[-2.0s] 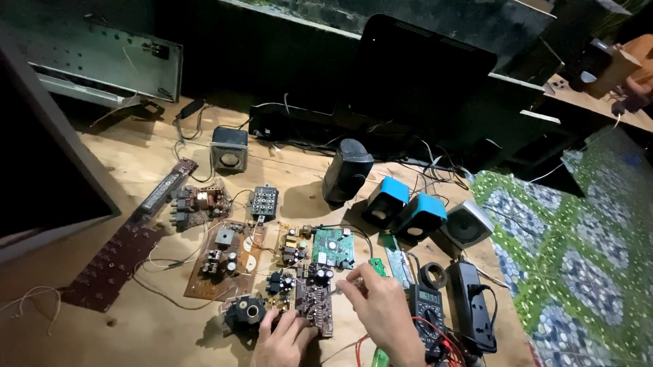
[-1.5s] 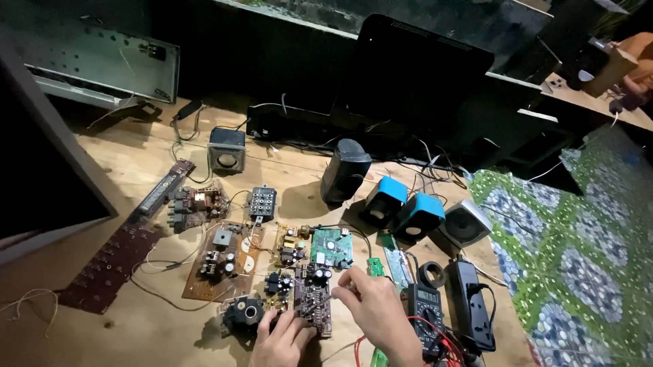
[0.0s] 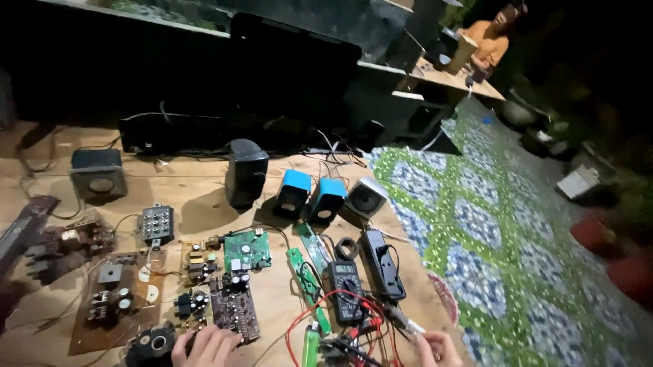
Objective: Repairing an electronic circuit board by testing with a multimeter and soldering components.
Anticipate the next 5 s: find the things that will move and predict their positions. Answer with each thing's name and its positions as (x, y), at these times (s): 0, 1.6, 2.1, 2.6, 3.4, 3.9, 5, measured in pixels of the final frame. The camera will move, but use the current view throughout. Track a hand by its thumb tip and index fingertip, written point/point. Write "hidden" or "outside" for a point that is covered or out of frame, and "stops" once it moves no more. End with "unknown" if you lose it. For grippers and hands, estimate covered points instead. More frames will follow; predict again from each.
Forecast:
grey and white soldering iron: (410, 325) hidden (357, 314) (306, 305) (299, 275) (299, 282) (285, 296)
left hand: (235, 339)/(236, 336) (242, 341)/(243, 335) (281, 324)/(285, 317) (253, 329)/(263, 321) (199, 323)/(198, 305) (191, 310)/(185, 295) outside/(138, 338)

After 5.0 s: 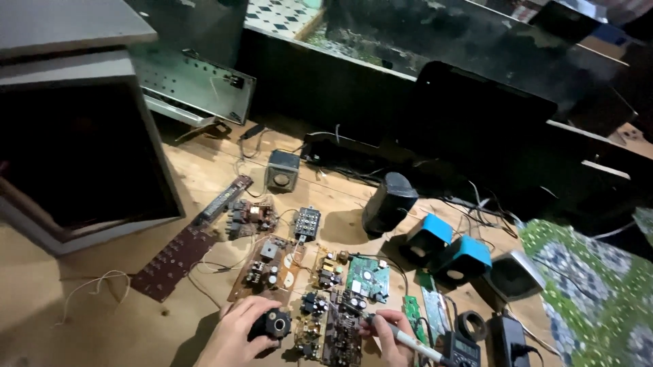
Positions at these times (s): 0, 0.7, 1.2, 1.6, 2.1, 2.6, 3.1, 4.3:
grey and white soldering iron: (396, 333) (388, 332) (390, 330) (401, 327) (359, 260) (354, 264) (358, 264) (349, 266)
left hand: (270, 344)/(277, 309) (225, 268)/(226, 261) (257, 250)/(258, 244) (263, 240)/(264, 234) (289, 237)/(291, 237) (303, 248)/(295, 248) stops
right hand: (379, 320)/(378, 315) (375, 321)/(375, 318) (374, 317)/(374, 315) (386, 315)/(392, 314) (346, 252)/(342, 247) (338, 257)/(337, 253) (342, 255)/(341, 251) (330, 260)/(332, 251)

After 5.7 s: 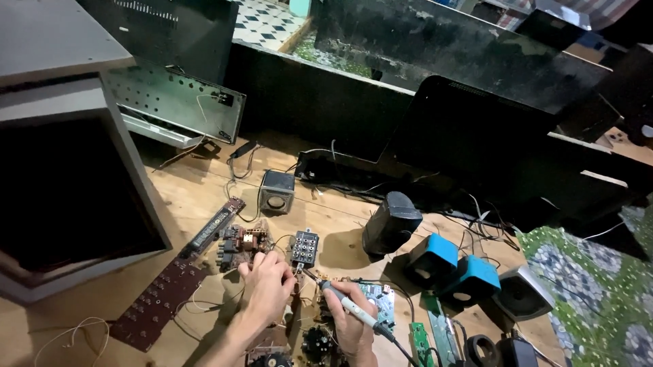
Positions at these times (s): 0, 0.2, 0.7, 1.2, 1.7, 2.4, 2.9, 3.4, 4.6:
grey and white soldering iron: (347, 303) (347, 303) (348, 304) (379, 293) (383, 286) (387, 283) (386, 283) (388, 282) (387, 277)
left hand: (293, 278)/(289, 280) (294, 280)/(290, 281) (294, 279)/(289, 281) (305, 289)/(301, 282) (306, 278)/(306, 276) (309, 280)/(308, 280) (312, 290)/(312, 286) (316, 288)/(313, 283) (305, 282)/(302, 287)
right hand: (327, 295)/(331, 287) (328, 295)/(331, 286) (329, 295)/(331, 288) (365, 285)/(364, 287) (369, 281)/(368, 280) (378, 278)/(370, 280) (377, 279)/(370, 280) (381, 277)/(372, 277) (388, 276)/(378, 273)

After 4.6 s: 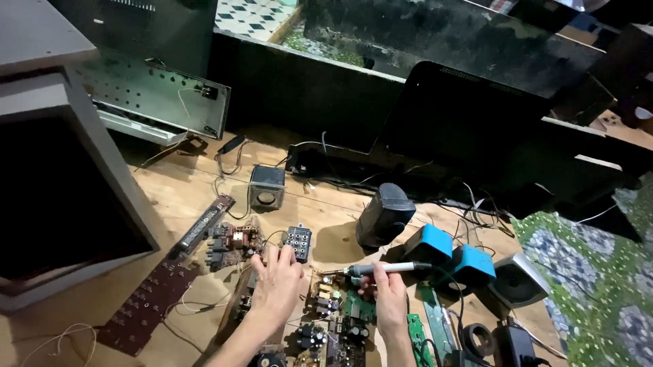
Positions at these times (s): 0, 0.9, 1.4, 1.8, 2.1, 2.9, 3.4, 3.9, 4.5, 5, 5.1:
grey and white soldering iron: (381, 268) (380, 268) (381, 266) (382, 269) (382, 269) (382, 268) (381, 269) (357, 277) (346, 286) (351, 285) (353, 283)
right hand: (381, 267)/(372, 264) (381, 267)/(374, 264) (382, 266)/(375, 262) (382, 268)/(374, 264) (381, 268)/(374, 264) (381, 267)/(373, 264) (383, 268)/(376, 263) (350, 276)/(345, 271) (331, 290)/(335, 283) (332, 283)/(336, 287) (335, 282)/(339, 286)

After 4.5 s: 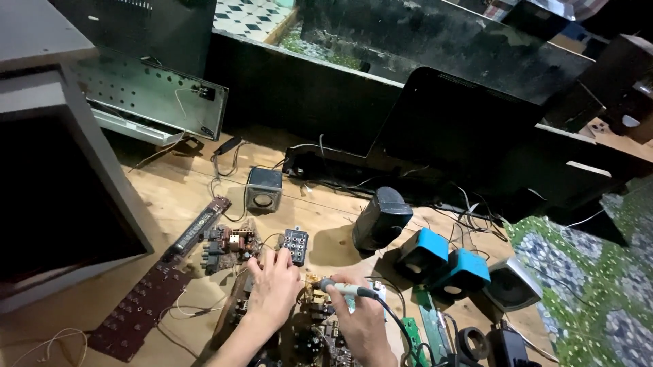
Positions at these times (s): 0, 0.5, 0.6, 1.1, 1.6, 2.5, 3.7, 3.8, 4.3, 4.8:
right hand: (330, 292)/(334, 285) (331, 285)/(335, 289) (334, 284)/(338, 288) (336, 287)/(338, 287) (336, 289)/(337, 289) (328, 298)/(334, 299) stops

